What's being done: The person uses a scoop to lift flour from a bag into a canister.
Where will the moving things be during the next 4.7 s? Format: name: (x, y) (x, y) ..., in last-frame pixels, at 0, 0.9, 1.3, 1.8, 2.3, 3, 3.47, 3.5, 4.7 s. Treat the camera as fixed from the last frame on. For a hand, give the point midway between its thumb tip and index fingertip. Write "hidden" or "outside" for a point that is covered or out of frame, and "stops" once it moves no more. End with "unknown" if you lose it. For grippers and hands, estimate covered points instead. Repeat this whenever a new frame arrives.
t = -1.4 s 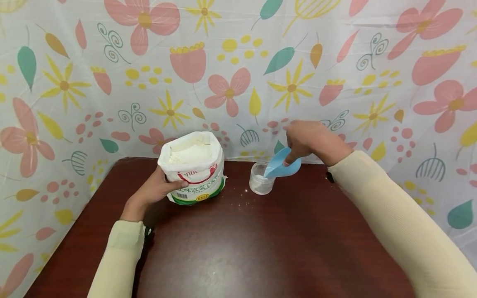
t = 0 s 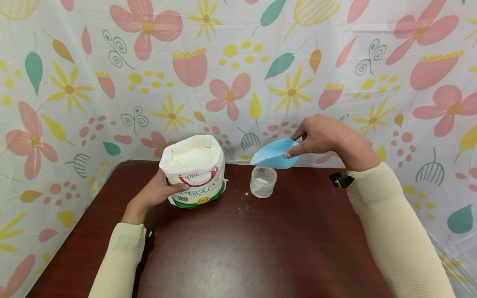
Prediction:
light blue plastic scoop: (277, 155) (261, 149) (252, 147) (242, 149) (234, 151) (226, 153) (223, 155) (223, 155) (215, 157)
right hand: (297, 152) (281, 148) (274, 148) (265, 150) (260, 151) (243, 148) (245, 149) (244, 149) (232, 153)

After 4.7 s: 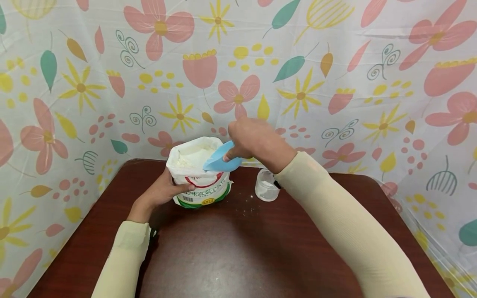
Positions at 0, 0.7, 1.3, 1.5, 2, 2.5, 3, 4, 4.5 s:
light blue plastic scoop: (223, 159) (220, 160) (216, 160) (216, 160) (214, 160) (215, 159) (221, 158) (227, 154) (232, 151)
right hand: (240, 155) (232, 153) (233, 157) (232, 157) (223, 150) (230, 155) (240, 156) (250, 154) (258, 154)

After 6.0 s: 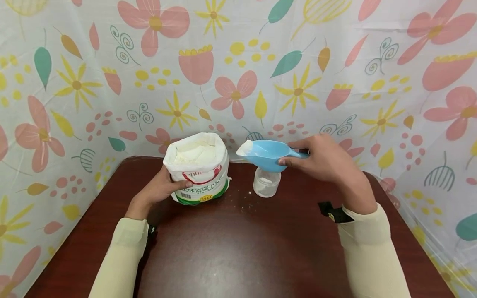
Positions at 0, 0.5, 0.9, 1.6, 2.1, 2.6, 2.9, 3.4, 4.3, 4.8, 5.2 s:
light blue plastic scoop: (269, 155) (285, 160) (291, 166) (295, 172) (295, 175) (294, 175) (294, 176) (291, 175) (284, 174) (282, 174) (280, 174)
right hand: (296, 165) (304, 162) (317, 175) (317, 179) (317, 181) (316, 181) (312, 178) (309, 178) (301, 174) (300, 170) (299, 171)

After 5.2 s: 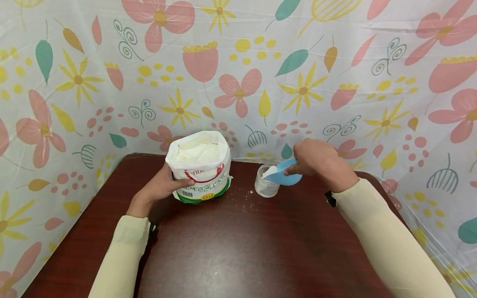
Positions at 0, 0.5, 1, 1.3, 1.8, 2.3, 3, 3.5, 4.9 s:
light blue plastic scoop: (283, 174) (282, 173) (281, 173) (281, 172) (281, 170) (286, 166) (290, 169) (291, 166) (277, 153)
right hand: (302, 171) (299, 169) (294, 167) (291, 164) (292, 162) (297, 161) (309, 166) (309, 162) (300, 155)

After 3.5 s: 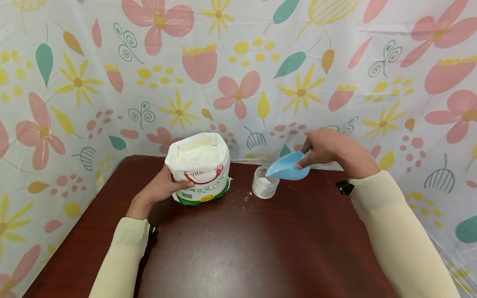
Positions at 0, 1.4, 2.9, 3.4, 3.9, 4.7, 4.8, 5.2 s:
light blue plastic scoop: (290, 167) (276, 154) (251, 149) (241, 149) (232, 151) (228, 157) stops
right hand: (308, 163) (299, 156) (275, 152) (262, 149) (251, 149) (249, 151) (248, 151) (244, 151)

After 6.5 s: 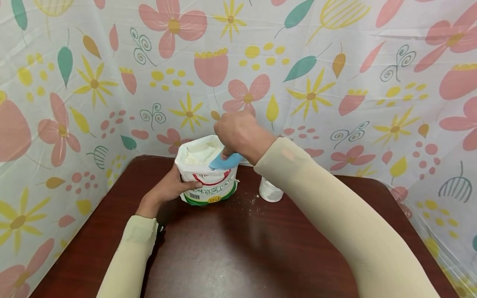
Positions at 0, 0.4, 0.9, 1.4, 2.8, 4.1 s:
light blue plastic scoop: (227, 159) (224, 159) (222, 159) (222, 159) (235, 155) (252, 153)
right hand: (234, 152) (232, 152) (229, 152) (231, 153) (259, 157) (271, 157)

